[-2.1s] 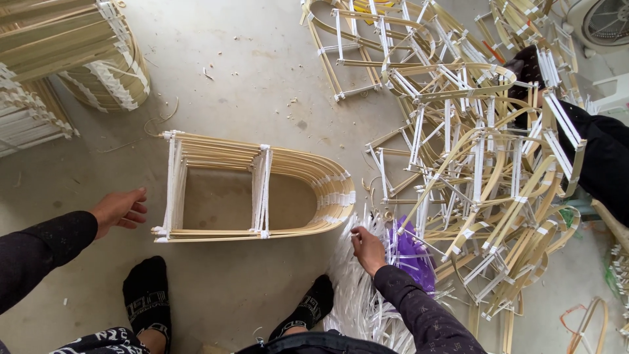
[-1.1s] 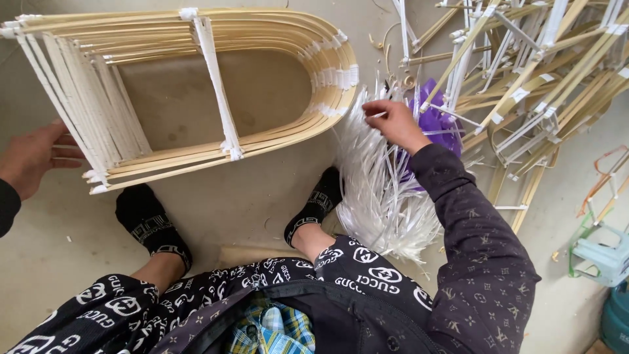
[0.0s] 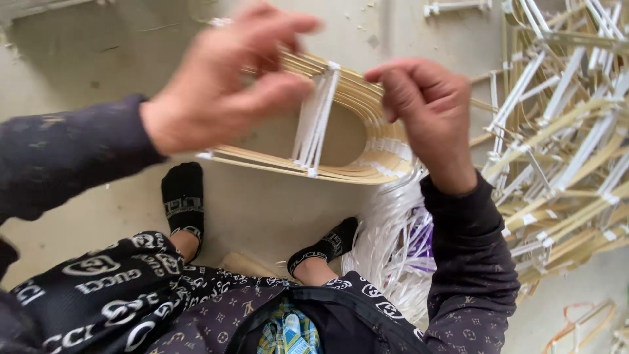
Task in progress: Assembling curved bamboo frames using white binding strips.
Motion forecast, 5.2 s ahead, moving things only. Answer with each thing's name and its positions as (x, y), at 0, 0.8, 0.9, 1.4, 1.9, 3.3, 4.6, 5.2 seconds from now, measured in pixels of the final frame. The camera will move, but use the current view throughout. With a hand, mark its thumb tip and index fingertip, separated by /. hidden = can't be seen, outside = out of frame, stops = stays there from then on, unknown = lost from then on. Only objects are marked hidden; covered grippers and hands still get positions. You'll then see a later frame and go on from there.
stack of curved bamboo frames: (313, 118) (313, 118) (313, 118) (313, 118) (309, 111) (314, 117) (245, 102) (245, 102)
white binding strip: (386, 39) (458, 111) (450, 96) (214, 96) hidden (196, 94) (238, 113) (233, 118)
left hand: (291, 77)/(300, 38) (174, 72)/(175, 85) (198, 101)/(198, 113) (219, 119)/(224, 119) (226, 130)/(231, 133) (204, 119)/(208, 115) (228, 124)/(235, 112) (220, 122)/(226, 115)
right hand: (391, 73)/(376, 78) (531, 28)/(511, 44) (498, 38)/(477, 25) (263, 97)/(265, 97) (256, 108)/(257, 90) (246, 124)/(246, 113) (225, 120)/(227, 112) (238, 119)/(233, 108)

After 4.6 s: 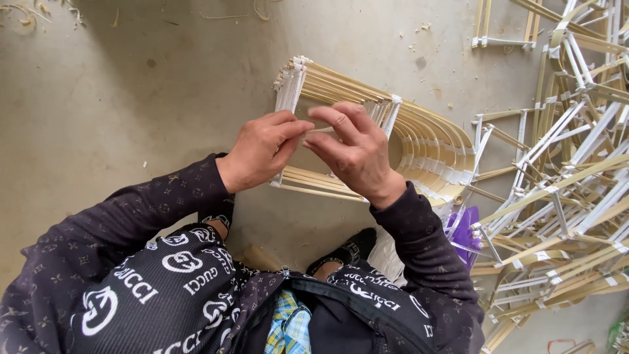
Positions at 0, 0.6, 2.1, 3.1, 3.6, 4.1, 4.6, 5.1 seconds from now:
white binding strip: (314, 131) (303, 130) (268, 146) (273, 112) (269, 122) (266, 125) (268, 129) (265, 134)
left hand: (298, 136)/(308, 126) (292, 133)/(298, 127) (239, 121)/(246, 140) (264, 113)/(273, 121) (272, 158)/(266, 114) (269, 149)/(265, 114) (242, 113)/(249, 130) (236, 106)/(233, 126)
right hand: (305, 139)/(311, 133) (307, 133)/(302, 118) (302, 120)/(309, 139) (288, 122)/(277, 112) (274, 128)/(271, 123) (273, 132)/(268, 125) (306, 103)/(301, 125) (302, 106)/(310, 129)

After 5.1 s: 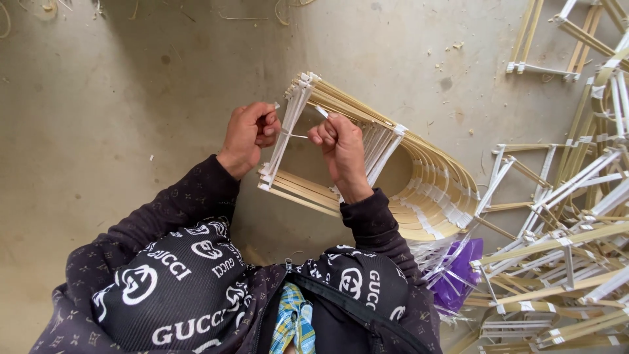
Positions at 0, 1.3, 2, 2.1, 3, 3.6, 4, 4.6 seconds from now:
stack of curved bamboo frames: (371, 159) (371, 159) (371, 159) (371, 159) (371, 159) (371, 159) (371, 159) (395, 142)
white binding strip: (294, 136) (301, 134) (304, 131) (300, 134) (302, 138) (297, 138) (297, 122) (356, 111)
left hand: (270, 105)/(264, 123) (300, 127)/(305, 120) (297, 130)/(299, 122) (296, 130)/(298, 122) (297, 135)/(298, 121) (292, 135)/(285, 130) (289, 132)/(283, 128) (300, 124)/(310, 78)
right hand: (334, 113)/(338, 137) (307, 128)/(306, 121) (309, 123)/(308, 120) (307, 123)/(309, 121) (312, 121)/(305, 120) (312, 126)/(310, 120) (318, 109)/(331, 117) (351, 123)/(357, 106)

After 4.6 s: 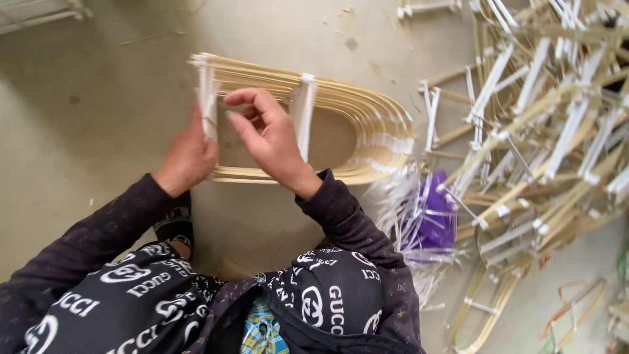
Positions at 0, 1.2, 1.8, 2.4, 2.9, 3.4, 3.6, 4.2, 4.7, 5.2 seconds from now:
stack of curved bamboo frames: (303, 123) (198, 103) (192, 105) (180, 102) (179, 102) (171, 101) (169, 102) (159, 104) (194, 109) (178, 106)
left hand: (209, 140)/(198, 94) (303, 169)/(302, 159) (294, 169)/(296, 165) (293, 165)/(298, 162) (292, 162)/(300, 157) (292, 164)/(301, 160) (292, 166)/(300, 166) (287, 165)/(281, 166) (296, 159)/(291, 149) (335, 148)/(332, 129)
right hand: (235, 118)/(233, 101) (326, 167)/(318, 127) (316, 171)/(312, 128) (306, 174)/(307, 126) (287, 181)/(297, 137) (299, 184)/(297, 141) (296, 185)/(293, 142) (287, 182)/(289, 142) (379, 166)/(386, 153) (459, 73)/(457, 57)

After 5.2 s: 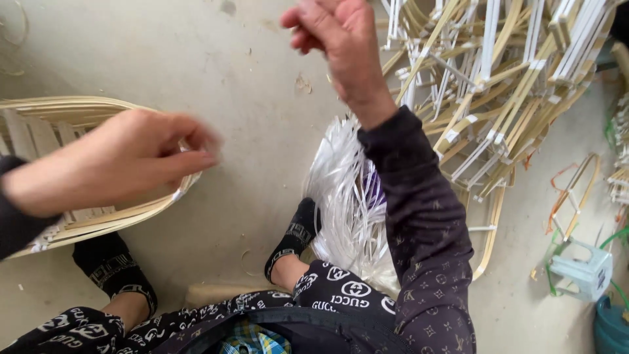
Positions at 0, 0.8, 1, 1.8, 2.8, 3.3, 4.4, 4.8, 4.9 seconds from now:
stack of curved bamboo frames: (59, 172) (59, 172) (59, 172) (59, 172) (40, 206) (37, 209) (25, 203) stops
white binding strip: hidden (199, 29) (245, 78) (204, 147) (209, 176) (205, 180) (226, 163) (222, 162) (220, 174)
left hand: (205, 169)/(201, 143) (89, 115)/(113, 128) (156, 161)/(162, 153) (200, 163)/(197, 169) (206, 185)/(205, 184) (198, 189)/(197, 181) (193, 169)/(193, 167) (177, 180)/(184, 175) (173, 185)/(182, 175)
right hand: (306, 15)/outside (272, 97)/(259, 109) (266, 111)/(257, 116) (211, 156)/(202, 161) (214, 178)/(208, 178) (216, 184)/(209, 183) (259, 159)/(246, 157) (259, 153)/(251, 146) (252, 161)/(244, 154)

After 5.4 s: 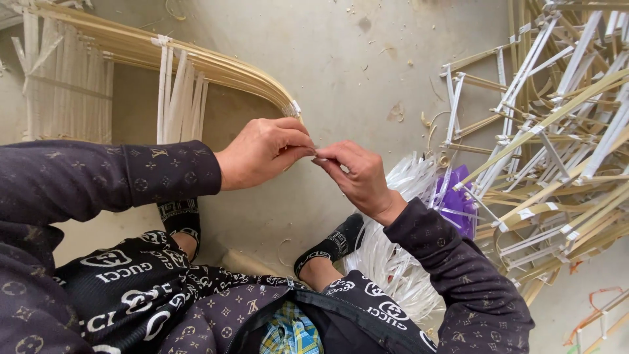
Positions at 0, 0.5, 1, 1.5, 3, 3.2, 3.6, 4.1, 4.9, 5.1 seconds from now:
white binding strip: (318, 157) (316, 141) (310, 141) (300, 146) (312, 127) (307, 131) (317, 130) (304, 130) (293, 135) (294, 135)
left hand: (305, 154)/(309, 152) (309, 147)/(317, 146) (312, 150)/(306, 151) (300, 152)/(300, 148) (296, 131)/(302, 127) (307, 123)/(306, 122) (316, 127)/(321, 128) (283, 168)/(278, 127) (296, 149)/(292, 154) (288, 148)/(278, 158)
right hand: (319, 160)/(317, 151) (319, 151)/(315, 147) (318, 145)/(314, 141) (300, 157)/(296, 141) (323, 131)/(319, 129) (316, 139)/(312, 133) (317, 131)/(312, 126) (313, 134)/(311, 131) (305, 138)/(307, 140) (304, 138)/(307, 140)

